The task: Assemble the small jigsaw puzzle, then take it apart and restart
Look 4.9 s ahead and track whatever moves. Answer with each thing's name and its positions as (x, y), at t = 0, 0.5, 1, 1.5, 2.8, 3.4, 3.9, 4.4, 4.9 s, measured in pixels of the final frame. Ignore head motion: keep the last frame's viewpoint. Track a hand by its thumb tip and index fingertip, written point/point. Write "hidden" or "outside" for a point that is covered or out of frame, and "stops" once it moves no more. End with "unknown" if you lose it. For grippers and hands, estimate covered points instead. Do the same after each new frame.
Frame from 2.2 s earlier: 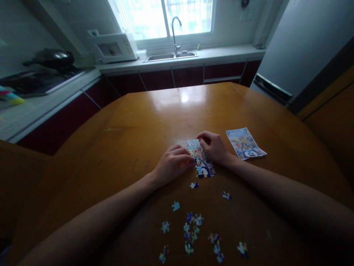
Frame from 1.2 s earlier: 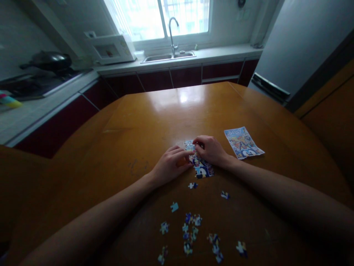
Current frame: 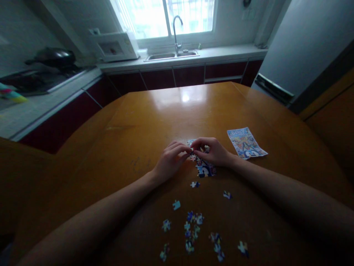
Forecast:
dark blue and white puzzle piece: (192, 151) (191, 151) (191, 152) (191, 148) (201, 195) stops
reddish multicolored puzzle piece: (214, 237) (214, 237) (214, 237) (214, 237) (214, 237) hidden hidden (193, 160) (193, 162)
left hand: (191, 154)/(192, 153) (193, 158)/(189, 154) (193, 157)/(192, 152) (192, 156)/(193, 152) (210, 216)/(211, 215) (213, 230)/(211, 235) (192, 161)/(193, 161) (194, 161)/(195, 161) (188, 163)/(195, 164)
right hand: (194, 152)/(192, 150) (194, 153)/(191, 149) (193, 154)/(191, 150) (194, 151)/(190, 148) (199, 141)/(194, 142) (199, 142)/(194, 142) (199, 143)/(194, 144) stops

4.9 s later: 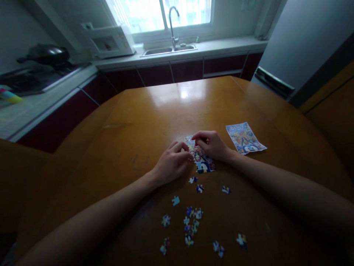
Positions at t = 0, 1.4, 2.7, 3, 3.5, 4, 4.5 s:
dark blue and white puzzle piece: (200, 188) hidden (190, 148) (189, 150) (188, 151) (190, 152) hidden
left hand: (186, 160)/(194, 160) (193, 163)/(194, 164) (190, 154)/(189, 148) (190, 155)/(192, 150) (191, 156)/(189, 149) (190, 156)/(191, 150) (194, 166)/(194, 162)
right hand: (197, 141)/(192, 141) (197, 140)/(192, 141) (192, 147)/(190, 145) (195, 140)/(192, 141) (192, 151)/(192, 149) (193, 150)/(194, 149) (196, 143)/(194, 144)

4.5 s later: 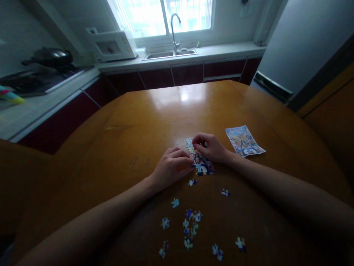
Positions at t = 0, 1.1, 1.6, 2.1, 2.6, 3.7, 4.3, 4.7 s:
left hand: (194, 168)/(194, 165) (195, 169)/(194, 168) (193, 165)/(194, 167) (191, 160)/(190, 165) (194, 167)/(192, 172) (193, 164)/(190, 171) (196, 174)/(196, 176) (195, 170)/(194, 173)

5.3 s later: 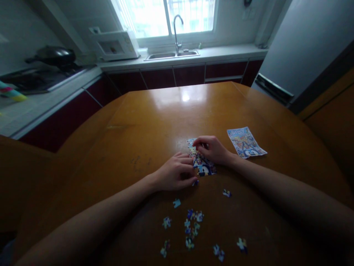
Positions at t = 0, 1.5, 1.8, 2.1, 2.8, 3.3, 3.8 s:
white puzzle piece with blue tip: (195, 182) (195, 170) (195, 167) (194, 164) (191, 158) (196, 166) (197, 169)
left hand: (197, 180)/(191, 181) (193, 172)/(190, 172) (195, 170)/(194, 167) (194, 168)/(198, 164) (192, 159)/(191, 159) (195, 168)/(197, 165) (197, 174)/(196, 171)

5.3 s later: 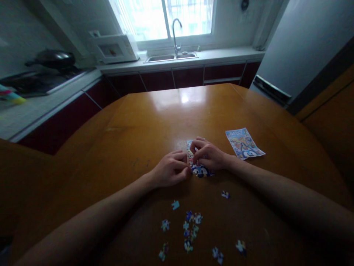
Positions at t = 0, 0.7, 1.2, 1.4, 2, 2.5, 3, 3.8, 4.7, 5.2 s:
cream and navy puzzle piece: (241, 246) (241, 246) (241, 246) (241, 246) (242, 245) (197, 174) stops
left hand: (189, 170)/(188, 177) (190, 171)/(194, 175) (192, 171)/(196, 173) (191, 165)/(196, 169) (188, 158)/(192, 163) (190, 170)/(191, 174) (191, 175)/(183, 181) (192, 174)/(189, 181) (191, 170)/(186, 177) (191, 165)/(191, 172)
right hand: (197, 160)/(195, 167) (198, 159)/(194, 165) (209, 130)/(203, 133) (214, 164)/(205, 164) (245, 244)/(245, 250) (201, 176)/(197, 176) (199, 173)/(194, 174) (204, 170)/(197, 176) (208, 160)/(202, 164) (207, 162)/(200, 167)

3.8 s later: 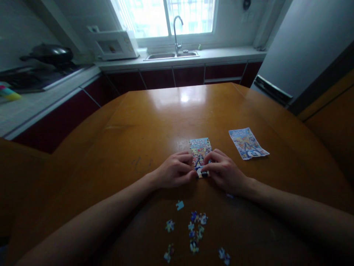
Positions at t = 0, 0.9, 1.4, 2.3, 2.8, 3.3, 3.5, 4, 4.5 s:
left hand: (196, 174)/(194, 180) (195, 169)/(190, 176) (196, 164)/(195, 172) (197, 170)/(192, 177) (197, 169)/(191, 177) (196, 166)/(192, 175) (195, 164)/(189, 173) (197, 167)/(190, 177) (195, 164)/(192, 172)
right hand: (209, 170)/(202, 175) (212, 159)/(206, 164) (211, 161)/(204, 167) (206, 171)/(200, 175) (204, 171)/(200, 175) (211, 160)/(204, 166) (210, 163)/(203, 169) (207, 170)/(200, 177) (213, 158)/(208, 166)

